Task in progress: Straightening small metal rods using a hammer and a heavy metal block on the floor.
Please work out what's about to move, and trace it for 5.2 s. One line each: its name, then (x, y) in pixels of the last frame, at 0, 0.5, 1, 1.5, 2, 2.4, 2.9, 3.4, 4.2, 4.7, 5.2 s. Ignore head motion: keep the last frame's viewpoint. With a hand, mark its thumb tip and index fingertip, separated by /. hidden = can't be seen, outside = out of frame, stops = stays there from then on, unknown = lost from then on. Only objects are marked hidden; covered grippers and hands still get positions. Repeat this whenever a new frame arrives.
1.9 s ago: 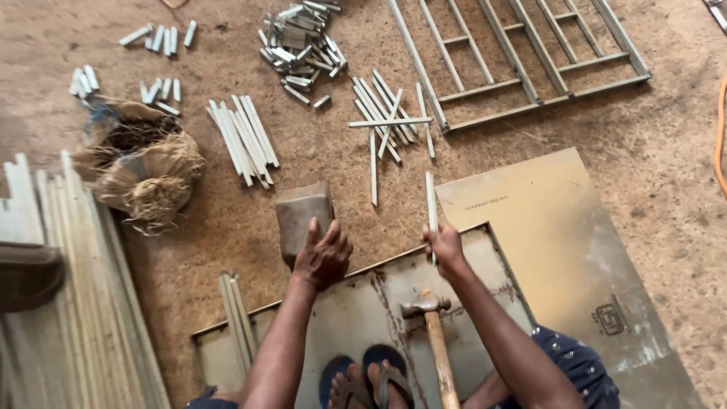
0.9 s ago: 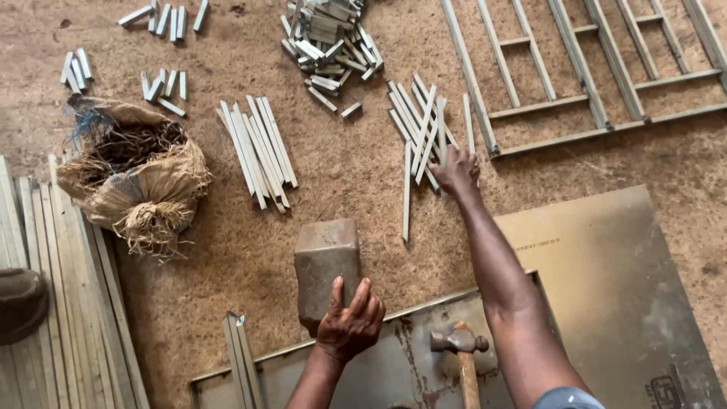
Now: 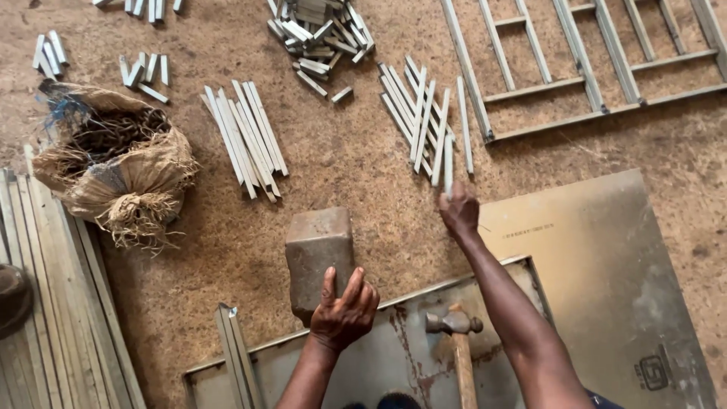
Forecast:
ball-peen hammer with wooden handle: (463, 364) (463, 364) (463, 364) (463, 364) (463, 364) (463, 364) (463, 364) (463, 364) (469, 330) (484, 327) (470, 341)
short square metal rod: (244, 361) (244, 361) (244, 361) (244, 361) (244, 361) (244, 361) (244, 361) (244, 361) (244, 361) (260, 342) (245, 325)
bunch of short square metal rods: (418, 119) (424, 125) (428, 122) (423, 122) (434, 115) (436, 114) (433, 103) (424, 119) stops
left hand: (373, 294)/(365, 292) (371, 295)/(365, 292) (375, 298)/(367, 294) (373, 294)/(365, 291) (376, 301)/(368, 296) (370, 297)/(363, 292) (373, 296)/(368, 295) (374, 284)/(365, 286) (281, 336)/(260, 326) (259, 353)/(252, 352) (268, 342)/(260, 350)
right hand: (447, 193)/(453, 194) (430, 196)/(431, 181) (433, 173)/(433, 161) (419, 179)/(417, 178) (423, 151)/(440, 133) (445, 149)/(476, 133) (421, 131)/(458, 103) (415, 207)/(422, 189) (447, 373)/(459, 346) (463, 368)/(475, 350) (459, 372)/(469, 357)

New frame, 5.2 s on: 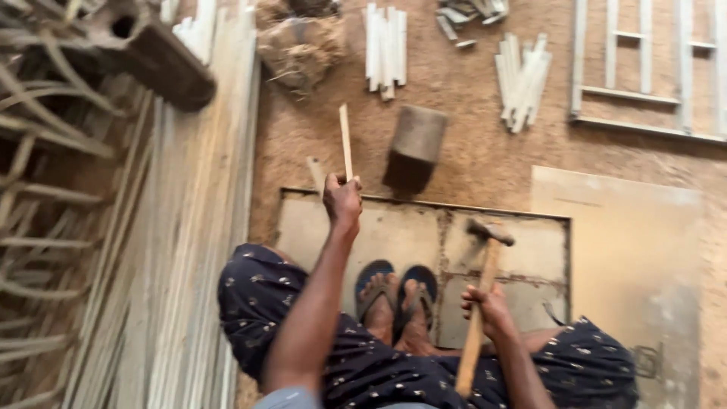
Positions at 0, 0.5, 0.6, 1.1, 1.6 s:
ball-peen hammer with wooden handle: (482, 295) (485, 298) (490, 304) (496, 184) (480, 264)
short square metal rod: (348, 157) (401, 185) (406, 186) (411, 181) (406, 191)
left hand: (354, 179)/(346, 183) (405, 192)/(402, 196) (402, 189)/(404, 193) (404, 189)/(408, 200) (402, 200)/(402, 209)
right hand: (470, 287)/(482, 284) (477, 283)/(479, 286) (480, 283)/(481, 284) (483, 221)/(502, 206) (466, 261)/(469, 246)

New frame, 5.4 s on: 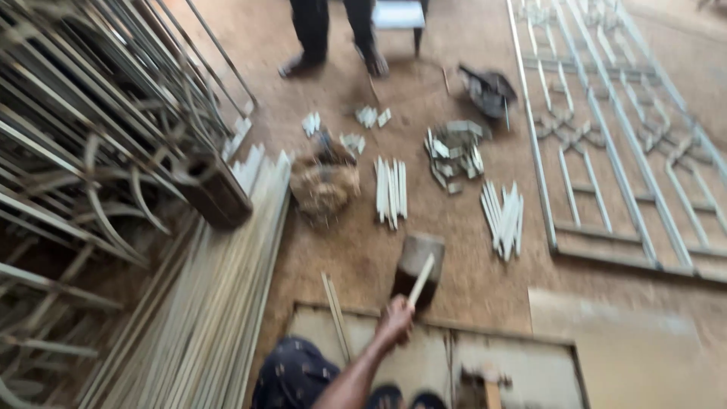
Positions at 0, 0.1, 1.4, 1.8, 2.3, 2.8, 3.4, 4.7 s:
ball-peen hammer with wooden handle: hidden outside (478, 387) outside (508, 331) (486, 287) (466, 242) (497, 397)
short square metal rod: (416, 293) (415, 291) (408, 289) (407, 275) (410, 275) (410, 276) (408, 265) (421, 256)
left hand: (410, 303)/(411, 308) (410, 302)/(411, 305) (401, 301)/(403, 306) (403, 285)/(405, 291) (406, 286)/(409, 293) (406, 284)/(408, 290) (406, 281)/(410, 288) (418, 273)/(405, 260)

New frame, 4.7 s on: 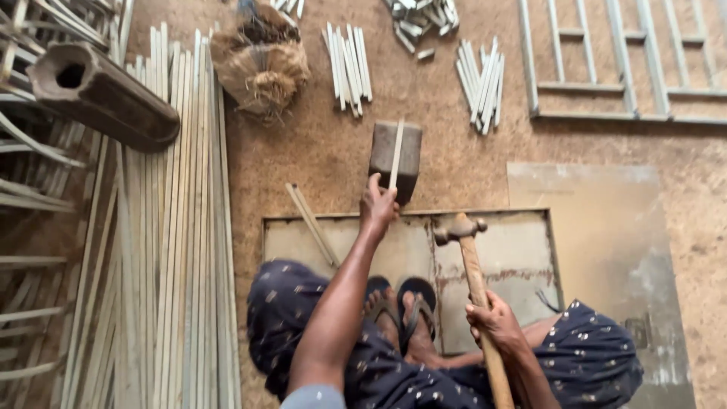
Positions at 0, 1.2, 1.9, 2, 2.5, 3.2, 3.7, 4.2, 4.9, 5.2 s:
ball-peen hammer with wooden handle: (479, 298) (473, 332) (526, 163) (477, 156) (458, 149) (447, 193) (484, 322) (475, 324) (480, 298) (512, 134)
short square metal rod: (395, 168) (401, 167) (394, 170) (393, 171) (390, 181) (388, 180) (365, 186) (386, 114) (382, 195) (388, 194)
left hand: (394, 187)/(378, 174) (400, 191)/(405, 192) (388, 199)/(396, 210) (389, 200)/(395, 212) (385, 208)/(390, 223) (381, 218)/(387, 231) (346, 207)/(348, 208) (400, 126)/(394, 134) (381, 206)/(385, 218) (386, 204)/(390, 218)
right hand: (467, 306)/(472, 302) (459, 322)/(464, 322) (481, 218)/(500, 210) (459, 198)/(468, 194) (451, 190)/(461, 185) (445, 200)/(451, 186) (468, 317)/(472, 314) (463, 329)/(466, 331) (464, 303)/(468, 283) (473, 183)/(493, 162)

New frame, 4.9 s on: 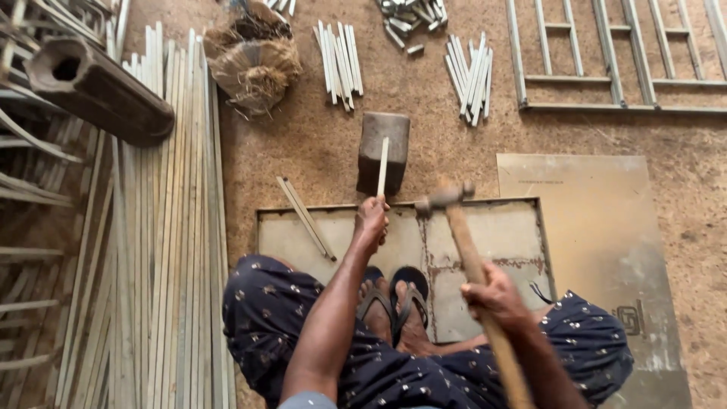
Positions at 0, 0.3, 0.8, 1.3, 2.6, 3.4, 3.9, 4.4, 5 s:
ball-peen hammer with wooden handle: (478, 282) (502, 114) (459, 139) (450, 184) (450, 196) (478, 316) (480, 318) (479, 293) (444, 185)
short square metal rod: (382, 184) (387, 183) (385, 175) (386, 181) (381, 182) (398, 138) (395, 131) (391, 155) (391, 166)
left hand: (380, 195)/(385, 207) (385, 193)/(390, 206) (386, 189)/(384, 193) (383, 195)/(390, 200) (380, 193)/(379, 195) (391, 156)/(402, 158) (386, 138)/(402, 145) (391, 180)/(391, 190) (389, 183)/(392, 193)
right hand: (462, 287)/(467, 268) (465, 165)/(485, 143) (456, 194)/(461, 177) (441, 191)/(443, 182) (442, 210)/(449, 193) (464, 306)/(469, 308) (467, 305)/(470, 307) (463, 304)/(468, 295) (438, 204)/(441, 188)

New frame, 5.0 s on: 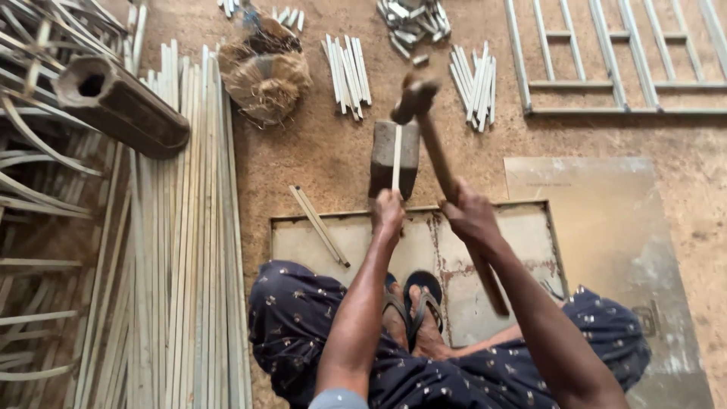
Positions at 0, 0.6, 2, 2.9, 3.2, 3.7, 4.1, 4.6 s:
ball-peen hammer with wooden handle: (451, 187) (445, 186) (502, 190) (479, 210) (469, 209) (483, 211) (478, 211) (486, 203)
short square metal rod: (396, 170) (384, 185) (369, 158) (366, 164) (366, 166) (370, 168) (370, 164) (376, 169)
left hand: (395, 188)/(397, 197) (383, 199)/(388, 212) (341, 159)/(341, 169) (343, 169)/(343, 172) (343, 172)/(340, 179) (341, 170)/(341, 178) (345, 170)/(347, 174) (352, 174)/(350, 180)
right hand: (445, 206)/(448, 190) (435, 197)/(442, 182) (482, 221)/(491, 211) (467, 218)/(468, 205) (460, 220)/(465, 198) (468, 213)/(472, 197) (462, 214)/(463, 205) (472, 208)/(473, 190)

